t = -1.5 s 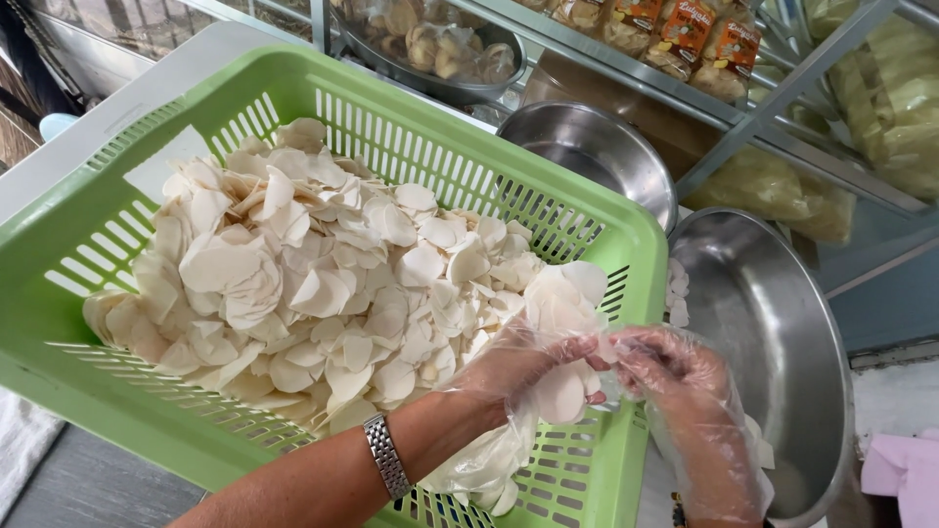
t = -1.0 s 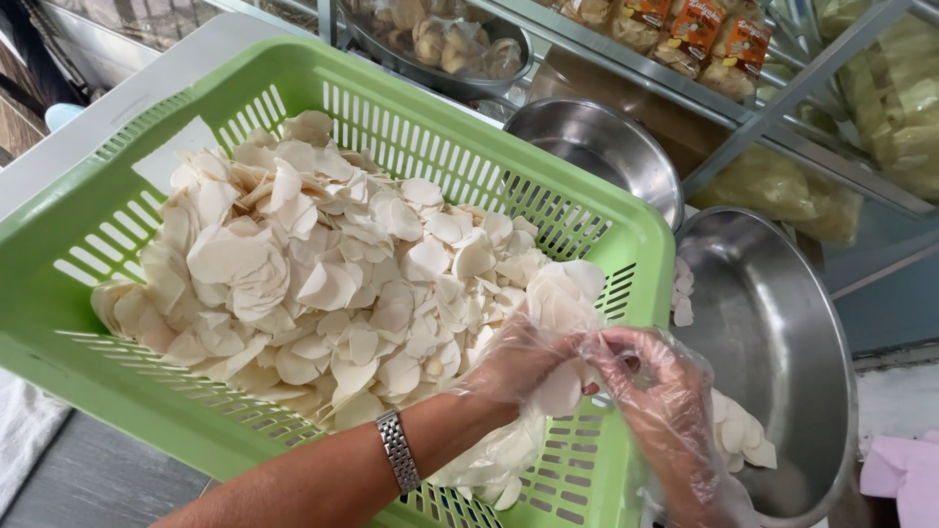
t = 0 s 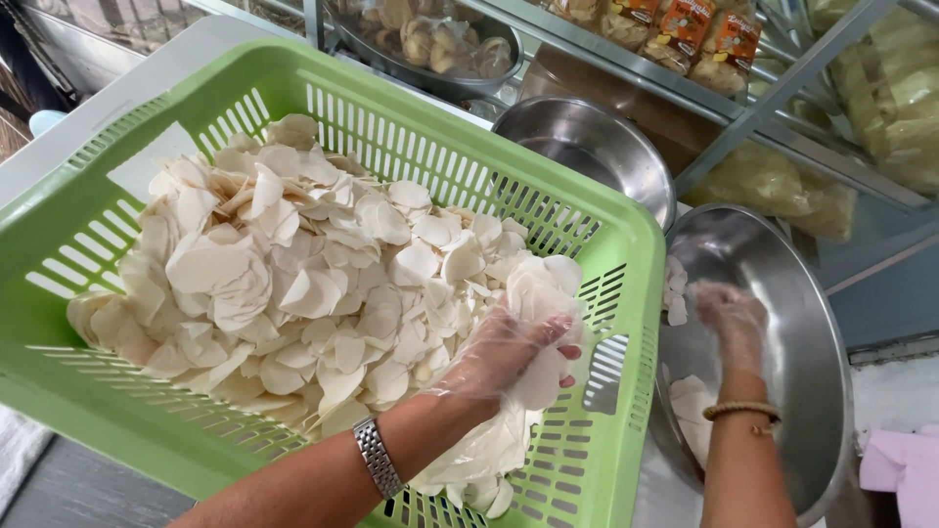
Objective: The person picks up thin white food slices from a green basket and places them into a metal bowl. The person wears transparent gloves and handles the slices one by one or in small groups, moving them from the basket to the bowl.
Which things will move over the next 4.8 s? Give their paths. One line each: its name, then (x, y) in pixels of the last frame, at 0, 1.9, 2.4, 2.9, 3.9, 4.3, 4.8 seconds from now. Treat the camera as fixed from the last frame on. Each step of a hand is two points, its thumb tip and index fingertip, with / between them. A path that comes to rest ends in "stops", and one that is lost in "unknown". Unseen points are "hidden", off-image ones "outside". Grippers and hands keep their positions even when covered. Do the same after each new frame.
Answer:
handful of white slices: (541, 320) (593, 327) (589, 318) (590, 321) (590, 328) (590, 326) (593, 312)
round white slice: hidden (622, 338) (695, 320) hidden hidden hidden hidden
oval white slice: hidden hidden hidden hidden (785, 392) (776, 389) (764, 385)
left hand: (570, 318)/(545, 318) (611, 309)/(618, 333) (611, 324)/(597, 321) (601, 354)/(601, 329) (601, 350)/(600, 339) (597, 334)/(598, 325) (585, 335)/(577, 326)
right hand: (691, 296)/(699, 300) (641, 357)/(637, 327) (695, 330)/(713, 299) (712, 401)/(729, 373) (798, 399)/(807, 397) (750, 405)/(776, 389) (593, 392)/(604, 380)

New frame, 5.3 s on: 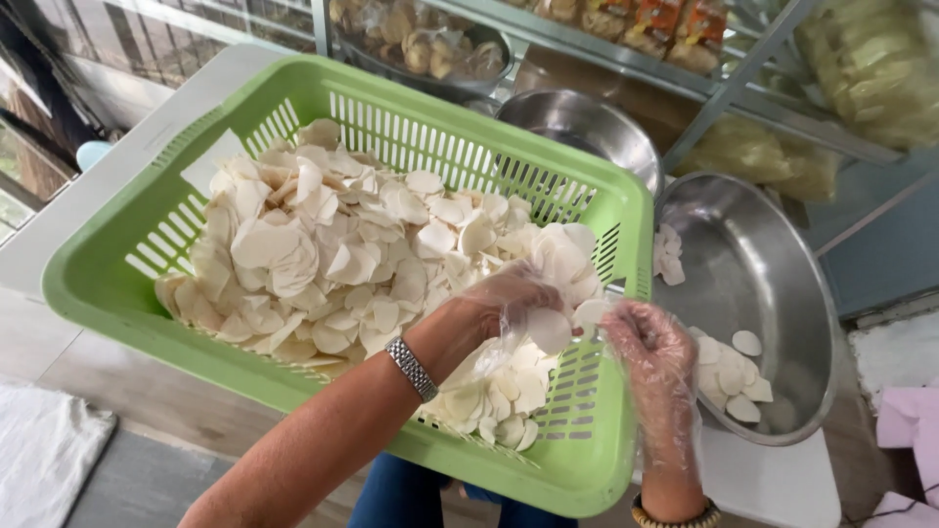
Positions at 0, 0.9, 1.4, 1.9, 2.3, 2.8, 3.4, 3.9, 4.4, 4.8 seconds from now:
handful of white slices: (560, 282) (526, 242) (518, 235) (525, 234) (520, 240) (518, 229) (517, 240) (536, 262) (531, 258) (521, 244)
small half-round white slice: (591, 312) (699, 229) (702, 258) stops
broad white slice: hidden hidden hidden hidden hidden (549, 239) (654, 249) (708, 332) (638, 248) (558, 249)
round white slice: hidden hidden hidden hidden hidden hidden (544, 250) (561, 283) (558, 280) (558, 274)
left hand: (552, 288)/(548, 281) (526, 222)/(541, 237) (509, 218)/(517, 238) (533, 234)/(532, 243) (527, 226)/(519, 237) (546, 247)/(520, 249) (525, 250)/(512, 255) (536, 278)/(514, 271) (540, 273)/(525, 272) (541, 256)/(527, 261)
right hand: (601, 314)/(610, 307) (716, 233)/(714, 231) (537, 279)/(538, 254) (533, 279)/(536, 260) (587, 241)/(597, 230) (540, 263)/(555, 238) (668, 249)/(672, 242) (724, 327)/(720, 322) (659, 252)/(668, 228) (570, 260)/(574, 244)

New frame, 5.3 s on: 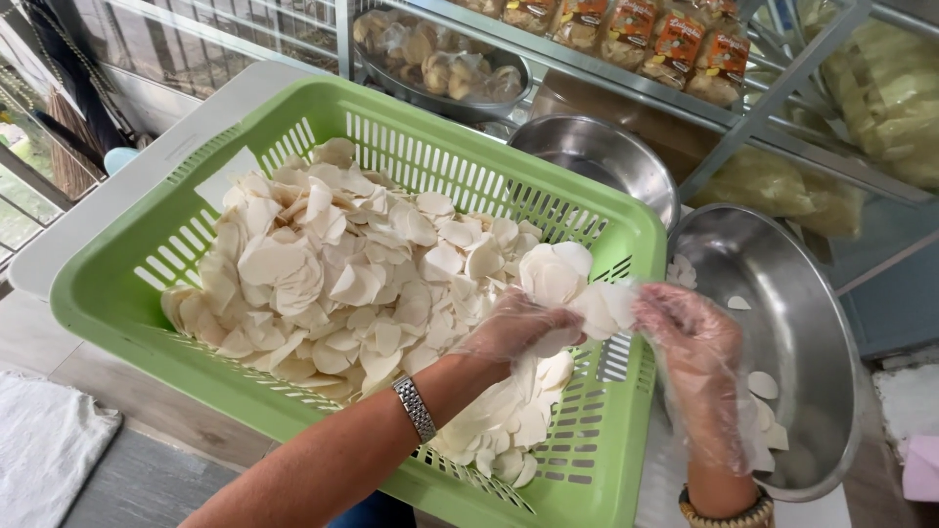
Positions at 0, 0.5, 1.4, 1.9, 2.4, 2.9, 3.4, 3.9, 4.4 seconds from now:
handful of white slices: (562, 290) (564, 298) (569, 298) (559, 291) (575, 312) stops
broad white slice: (619, 305) (757, 366) hidden hidden hidden hidden hidden hidden hidden
round white slice: (593, 312) (599, 324) (600, 329) (697, 337) hidden hidden hidden hidden hidden
thin white slice: hidden hidden hidden hidden hidden hidden (581, 297) (684, 332) hidden
left hand: (589, 317)/(580, 319) (583, 329)/(577, 307) (583, 335)/(577, 331) (581, 310)/(571, 317) (579, 318)/(581, 306) (579, 320)/(584, 305) (582, 283)/(567, 311) (555, 281)/(558, 307) (547, 269)/(574, 294)
right hand: (634, 311)/(646, 285) (774, 378)/(781, 363) (740, 361)/(702, 326) (712, 345)/(711, 322) (680, 327)/(689, 307) (583, 310)/(582, 283) (589, 315)/(591, 300) (695, 342)/(691, 330) (761, 382)/(768, 382)

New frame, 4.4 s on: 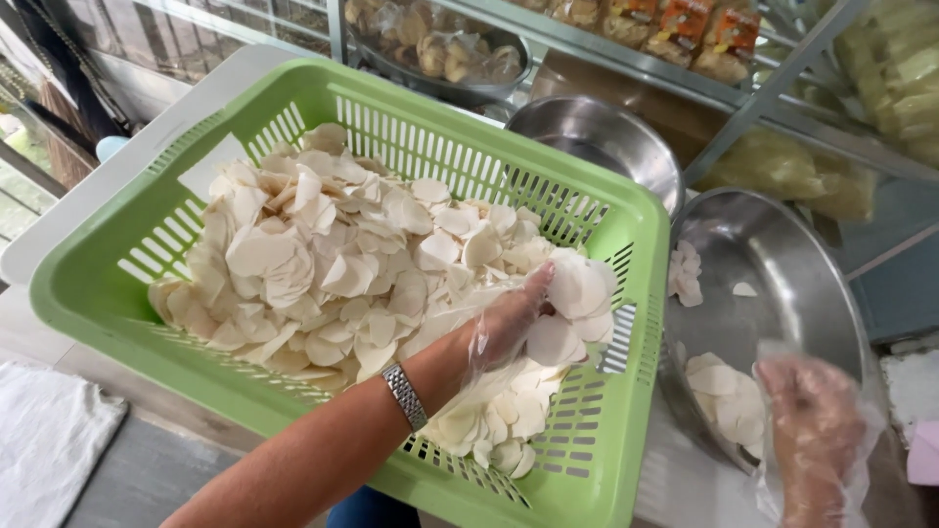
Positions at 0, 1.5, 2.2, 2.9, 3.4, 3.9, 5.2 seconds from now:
round white slice: (552, 340) (556, 332) (565, 334) (745, 381) hidden hidden hidden
left hand: (550, 262)/(578, 287) (553, 271)/(565, 284) (551, 271)/(579, 311) (576, 292)/(568, 278) (578, 318)/(564, 301) (594, 322)/(577, 303) (573, 308)/(563, 290)
right hand: (773, 377)/(780, 376) (745, 383)/(753, 376) (554, 363)/(574, 322) (784, 394)/(775, 371) (616, 311)/(629, 281) (600, 298)/(609, 286) (593, 330)/(613, 322)

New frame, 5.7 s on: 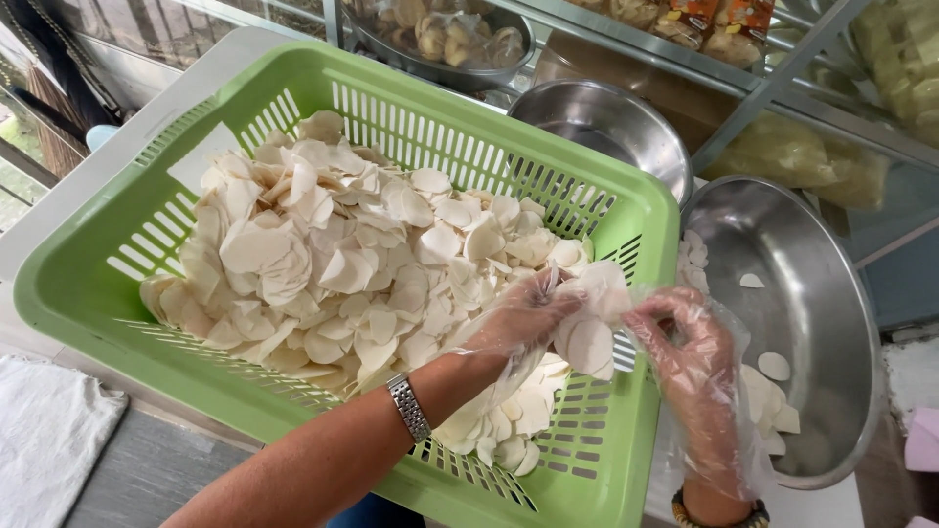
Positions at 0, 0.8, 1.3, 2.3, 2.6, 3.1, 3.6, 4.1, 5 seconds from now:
handful of white slices: (593, 317) (576, 320) (559, 316) (580, 323) (578, 330) (592, 347) (590, 340) (583, 336) (579, 348)
small white slice fragment: (616, 304) (625, 297) (689, 264) hidden hidden hidden hidden hidden hidden
round white slice: hidden hidden hidden (719, 340) (754, 374) hidden hidden hidden hidden
small white slice: hidden hidden hidden hidden hidden hidden (617, 332) (699, 283) hidden
left hand: (583, 298)/(568, 275) (570, 297)/(572, 296) (554, 293)/(558, 285) (560, 288)/(570, 295) (565, 301)/(575, 293) (598, 298)/(603, 306) (597, 318)/(598, 303) (586, 315)/(576, 301) (589, 324)/(595, 313)
right hand: (627, 323)/(635, 314) (642, 304)/(629, 303) (698, 257)/(701, 263) (736, 333)/(741, 325) (777, 377)/(781, 375) (638, 353)/(645, 334) (614, 368)/(639, 319) (716, 292)/(718, 278) (616, 341)/(617, 313)

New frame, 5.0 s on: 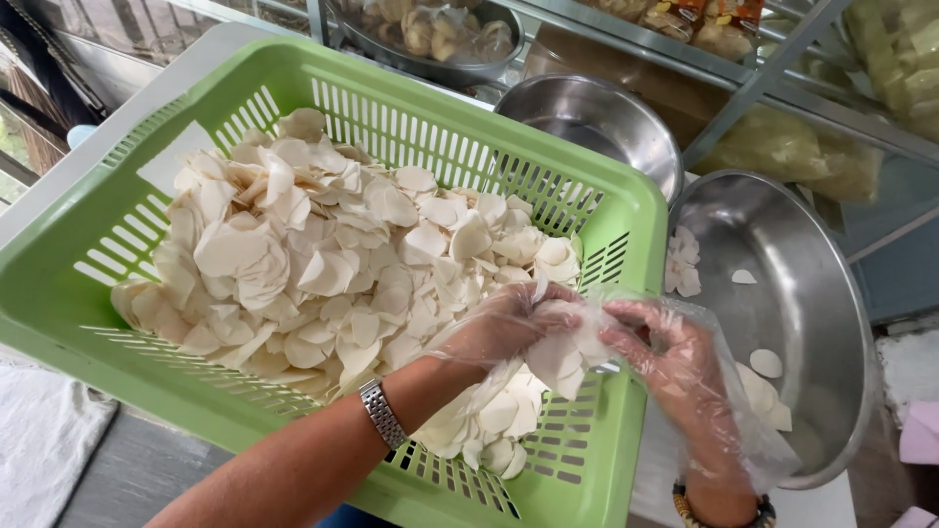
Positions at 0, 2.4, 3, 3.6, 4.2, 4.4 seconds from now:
thin white slice: hidden hidden (603, 311) (783, 354) hidden hidden
left hand: (577, 322)/(583, 310) (560, 302)/(572, 300) (565, 280)/(582, 302) (562, 288)/(574, 301) (561, 301)/(575, 304) (565, 299)/(568, 313)
right hand: (604, 339)/(605, 310) (703, 344)/(712, 326) (627, 325)/(623, 311) (786, 357)/(784, 360) (592, 353)/(599, 327) (660, 314)/(663, 305)

